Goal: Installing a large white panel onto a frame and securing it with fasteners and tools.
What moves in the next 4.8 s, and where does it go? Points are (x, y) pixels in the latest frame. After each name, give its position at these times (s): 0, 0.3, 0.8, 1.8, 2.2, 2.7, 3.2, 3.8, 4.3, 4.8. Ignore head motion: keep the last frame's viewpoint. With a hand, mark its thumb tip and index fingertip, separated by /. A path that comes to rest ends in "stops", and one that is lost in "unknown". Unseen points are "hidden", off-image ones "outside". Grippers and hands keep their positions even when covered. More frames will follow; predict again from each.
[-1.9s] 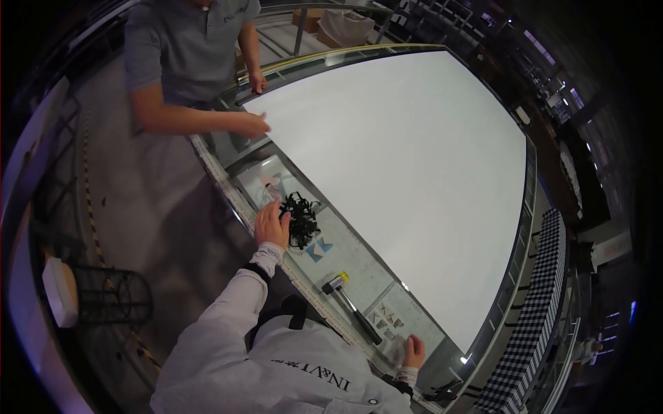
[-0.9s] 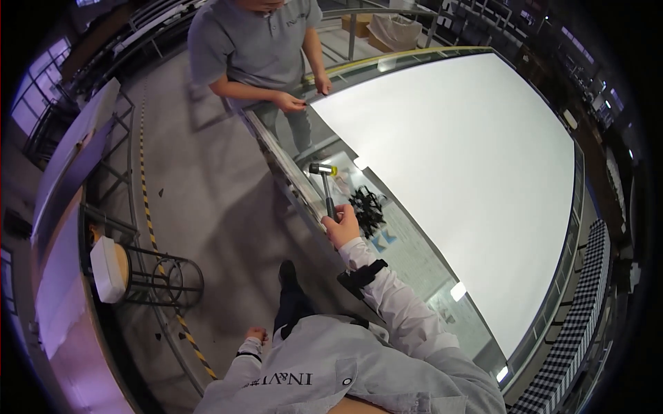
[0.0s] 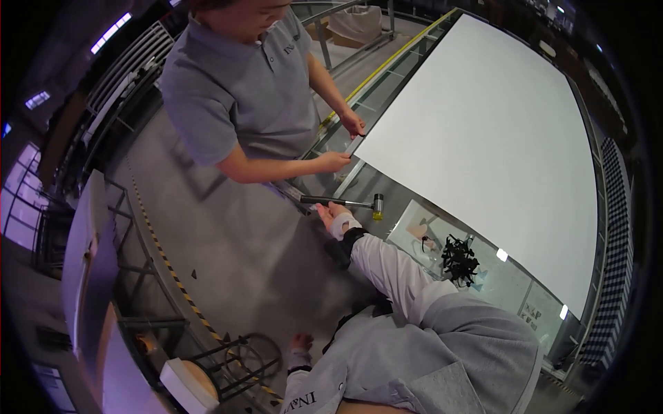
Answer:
left hand: (302, 332)/(306, 333) (306, 342)/(308, 343) (303, 312)/(304, 313) (312, 318)/(313, 320) (313, 319)/(313, 320) (315, 319)/(315, 321) stops
right hand: (332, 202)/(325, 203) (330, 211)/(328, 213) (360, 250)/(357, 252) (382, 242)/(378, 245) stops

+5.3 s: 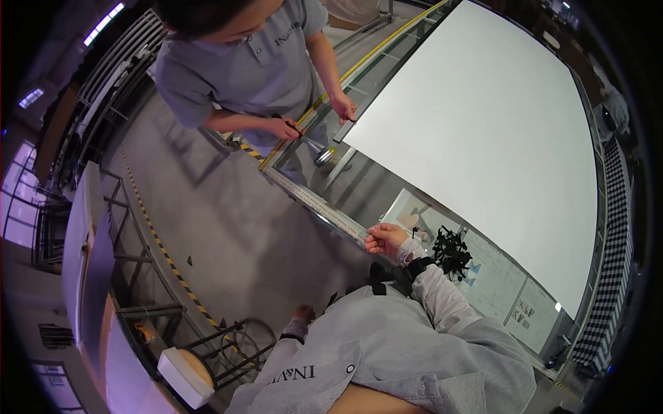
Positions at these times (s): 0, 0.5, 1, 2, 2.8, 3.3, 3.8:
left hand: (311, 310)/(310, 313) (313, 307)/(311, 308) (323, 305)/(322, 306) (300, 232)/(299, 231) (322, 159)/(303, 156) (344, 178)/(323, 172) (365, 198)/(344, 186)
right hand: (374, 230)/(370, 232) (371, 232)/(368, 233) (371, 231)/(369, 232) (471, 282)/(468, 278) (497, 293)/(492, 295) stops

